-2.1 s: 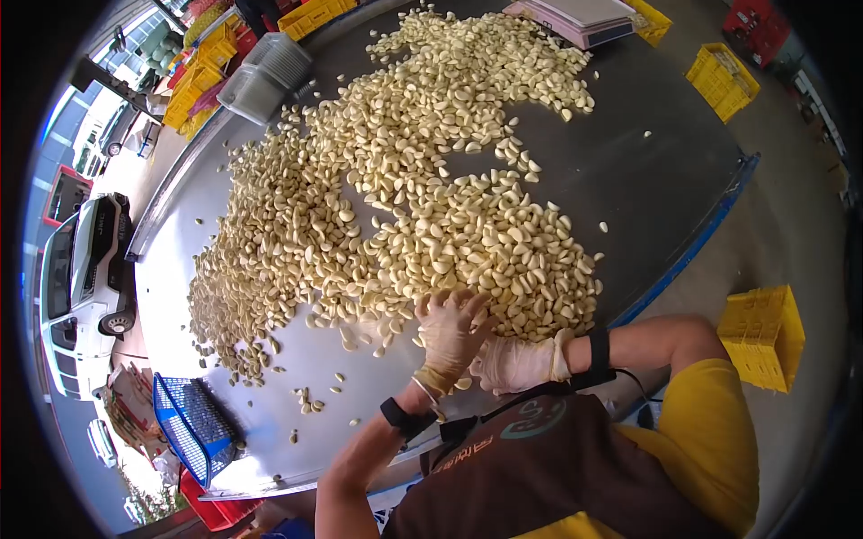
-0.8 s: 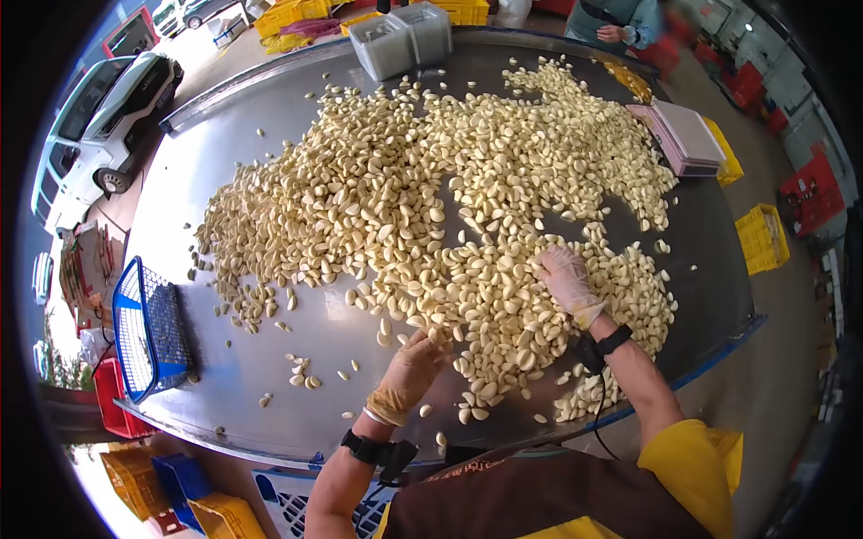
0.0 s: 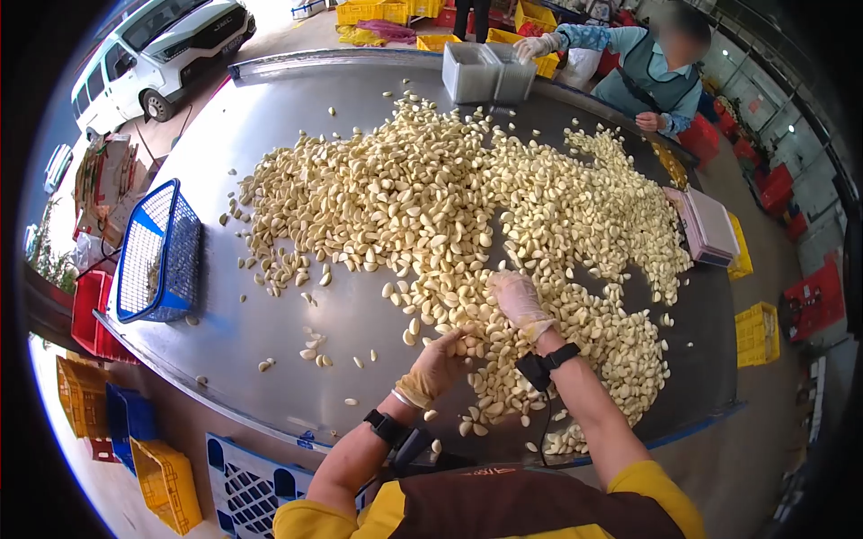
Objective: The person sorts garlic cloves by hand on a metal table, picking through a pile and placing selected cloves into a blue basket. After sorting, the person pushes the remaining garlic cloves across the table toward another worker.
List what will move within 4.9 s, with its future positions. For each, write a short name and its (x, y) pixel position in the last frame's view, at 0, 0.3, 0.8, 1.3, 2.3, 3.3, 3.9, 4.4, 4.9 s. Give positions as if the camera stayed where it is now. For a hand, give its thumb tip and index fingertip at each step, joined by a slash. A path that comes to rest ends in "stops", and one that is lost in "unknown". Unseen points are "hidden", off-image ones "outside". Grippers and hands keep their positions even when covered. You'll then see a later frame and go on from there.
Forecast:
pile of pale peeled garlic cloves: (553, 290) (536, 273) (589, 269) (597, 273) (579, 258) (629, 298) (638, 294) (629, 291) (616, 280)
handful of garlic cloves: (465, 345) (452, 336) hidden hidden hidden hidden hidden (585, 373) (602, 391)
left hand: (459, 333)/(473, 330) (441, 323)/(461, 321) (462, 329)/(476, 341) (474, 348)/(479, 344) (420, 319)/(432, 309) (475, 354)/(483, 338) (565, 369)/(556, 344) (591, 365)/(588, 353) (603, 378)/(608, 381)
right hand: (492, 287)/(491, 287) (459, 310)/(460, 304) (464, 319)/(469, 311) (483, 353)/(490, 341) (523, 314)/(523, 300) (593, 421)/(594, 391) (654, 353)/(663, 334) (637, 342)/(635, 338) (624, 337)/(624, 334)

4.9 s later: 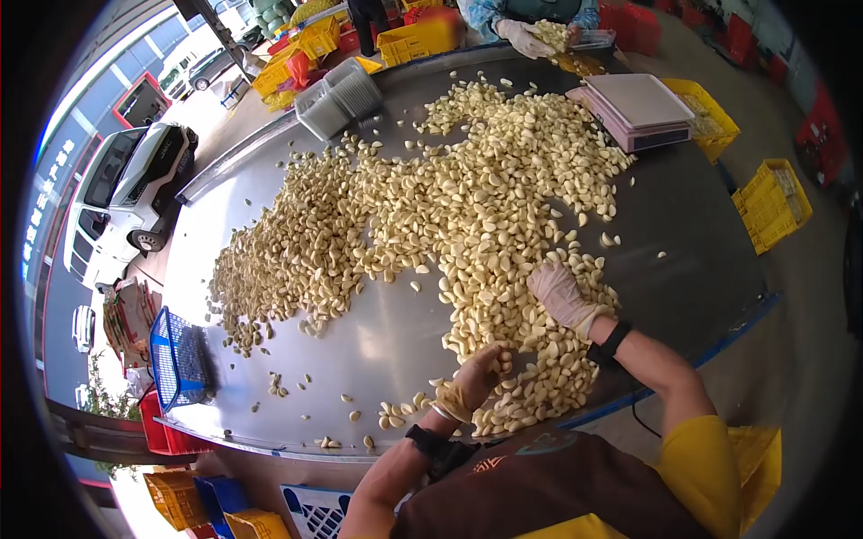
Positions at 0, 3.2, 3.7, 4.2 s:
pile of pale peeled garlic cloves: (499, 229) hidden hidden (495, 196)

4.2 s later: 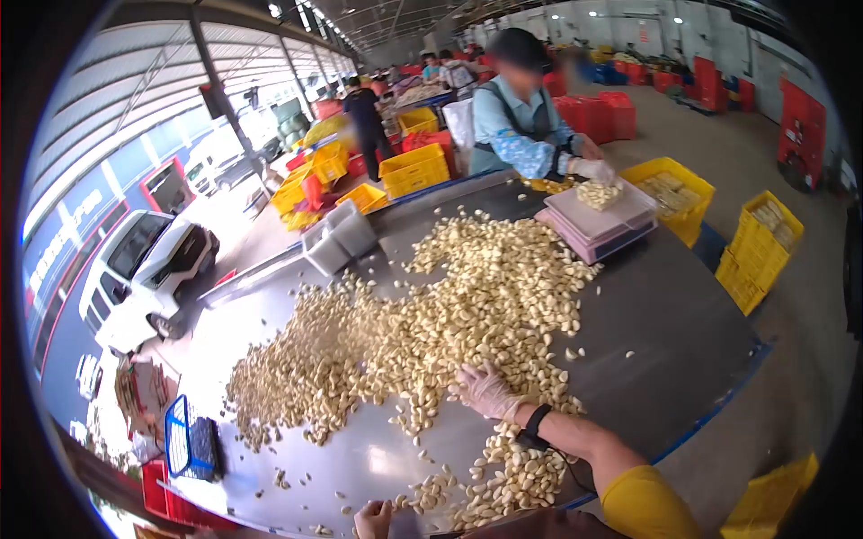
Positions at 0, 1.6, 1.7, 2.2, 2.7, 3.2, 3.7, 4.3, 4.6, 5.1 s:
pile of pale peeled garlic cloves: (479, 323) hidden (488, 310) (489, 294) (481, 299) (481, 299) (481, 299) (414, 347) (446, 352) (486, 339)
handful of garlic cloves: hidden hidden hidden (368, 511) (365, 513) outside (176, 474) hidden hidden hidden

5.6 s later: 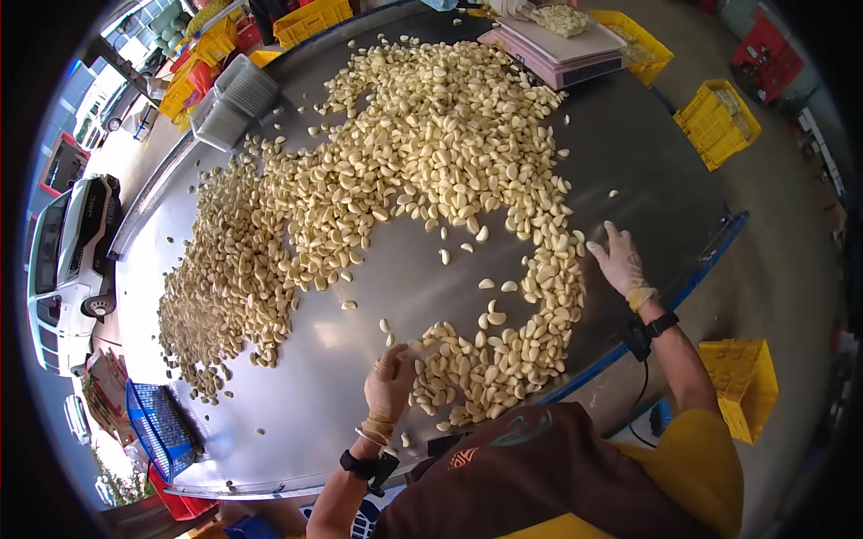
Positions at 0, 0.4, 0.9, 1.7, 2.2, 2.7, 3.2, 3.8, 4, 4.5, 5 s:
pile of pale peeled garlic cloves: (438, 162) (434, 154) (442, 164) (444, 162) (432, 156) (427, 145) (423, 147) (408, 146) (400, 147) (408, 161) (396, 154)
small handful of garlic cloves: hidden hidden hidden (454, 312) (456, 324) (425, 330) (377, 322) (368, 327) stops
left hand: (413, 359)/(413, 348) (442, 349)/(433, 333) (472, 323)/(452, 305) (442, 298)/(456, 292) (446, 306)/(463, 301) (416, 315)/(431, 314) (365, 312)/(375, 302) (353, 316)/(363, 308) (351, 317)/(360, 308) (356, 317)/(366, 308) (348, 316)/(363, 307)
right hand: (588, 244)/(603, 225) (544, 283)/(560, 261) (469, 298)/(478, 278) (518, 189)/(515, 176) (466, 259)/(451, 230) (422, 132)/(411, 100) (494, 179)/(500, 134) (350, 209)/(341, 190) (338, 245)/(318, 232) (394, 145)/(388, 140) (312, 238)/(295, 222)

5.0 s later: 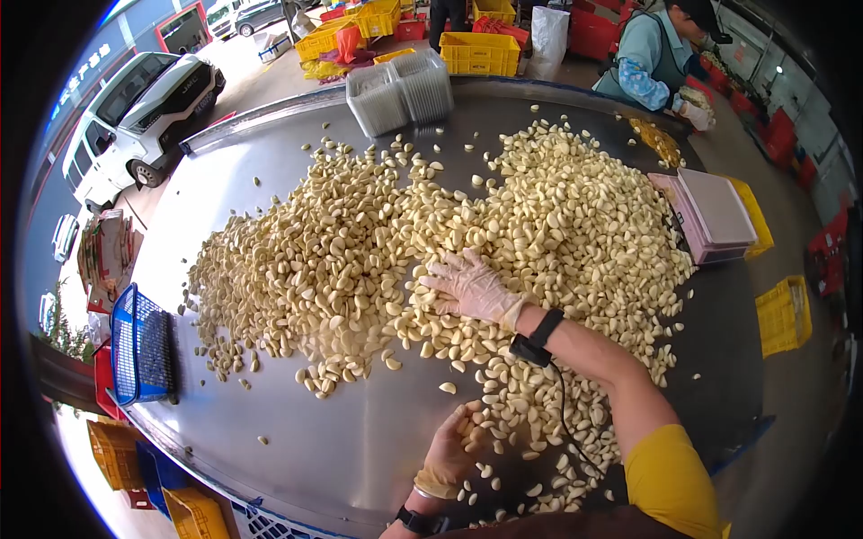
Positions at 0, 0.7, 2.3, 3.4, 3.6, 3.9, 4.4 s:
pile of pale peeled garlic cloves: (560, 263) (575, 267) (544, 208) (577, 254) (599, 256) (589, 229) (591, 224)
small handful of garlic cloves: (475, 430) (466, 429) (451, 415) hidden hidden hidden hidden
left hand: (457, 406)/(476, 405) (453, 409)/(467, 406) (437, 400)/(450, 386) (350, 510)/(358, 504) (364, 519)/(366, 513) stops
right hand: (443, 301)/(432, 273) (560, 325)/(571, 287) (555, 308)/(548, 287) (563, 483)/(543, 468) (564, 525)/(540, 522) (617, 385)/(609, 368) (545, 536)/(537, 533)

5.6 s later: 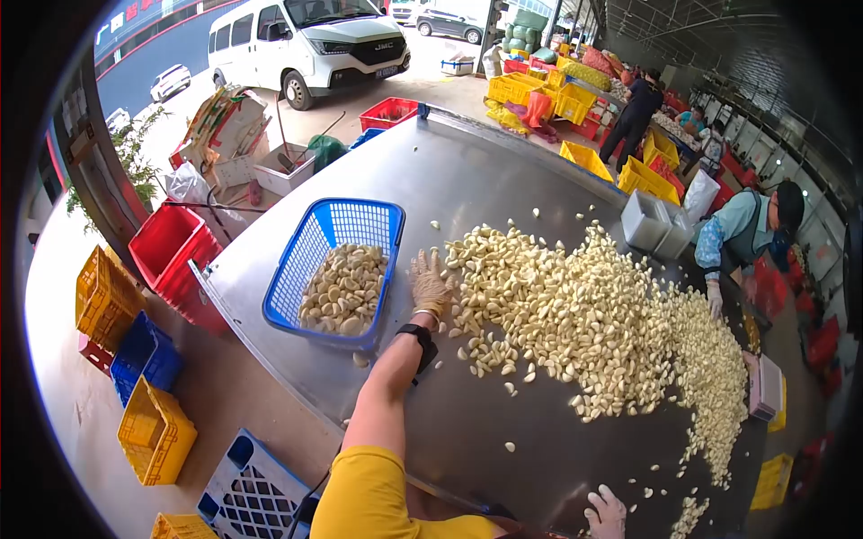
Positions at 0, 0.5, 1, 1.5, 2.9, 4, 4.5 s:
pile of cream-coloured garlic cloves: (560, 310) (573, 321) (573, 341) (576, 371) (571, 386) (577, 382) (576, 374)
left hand: (457, 282)/(441, 255) (511, 275)/(502, 250) (539, 246)/(538, 237) (572, 364)/(577, 349) (540, 267)/(536, 246) (568, 363)/(568, 346) (547, 380)/(539, 350)
right hand: (589, 512)/(593, 500) (586, 504)/(592, 489) (591, 492)/(596, 479) (584, 514)/(590, 501) (590, 527)/(595, 516) (601, 525)/(596, 526) (601, 525)/(597, 524)

